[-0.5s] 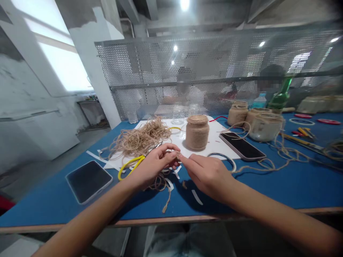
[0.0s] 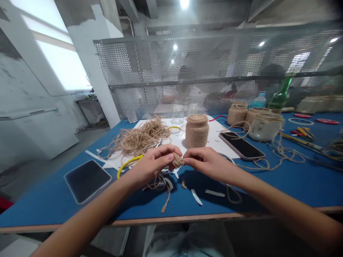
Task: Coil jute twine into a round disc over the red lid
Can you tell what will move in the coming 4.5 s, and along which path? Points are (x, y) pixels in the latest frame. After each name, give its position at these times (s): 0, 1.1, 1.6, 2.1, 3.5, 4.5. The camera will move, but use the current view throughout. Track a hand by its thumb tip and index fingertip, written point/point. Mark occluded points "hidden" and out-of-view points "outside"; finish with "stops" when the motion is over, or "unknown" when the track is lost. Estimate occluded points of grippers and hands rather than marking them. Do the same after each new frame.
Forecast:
small jute twine coil: (177, 161) (175, 172) (179, 162) (178, 157) (183, 165) (174, 154)
left hand: (176, 155)/(180, 156) (180, 165)/(180, 177) (180, 163)/(179, 161) (178, 156)/(176, 155) (181, 163)/(186, 164) (176, 156)/(175, 152)
right hand: (185, 161)/(185, 167) (184, 160)/(183, 169) (182, 154)/(184, 164) (187, 161)/(177, 159) (186, 159)/(186, 166) (181, 153)/(183, 158)

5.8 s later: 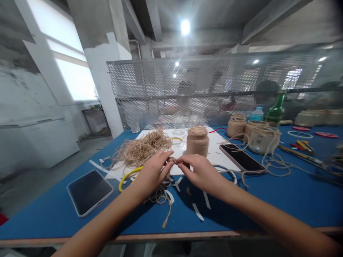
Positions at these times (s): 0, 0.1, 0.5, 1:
small jute twine coil: (171, 160) (172, 160) (173, 157) (177, 166)
left hand: (173, 164)/(175, 156) (171, 162)/(174, 157) (172, 156)/(176, 157) (178, 170)/(178, 166)
right hand: (181, 164)/(176, 167) (180, 167)/(173, 169) (179, 168)/(177, 177) (181, 166)/(181, 172)

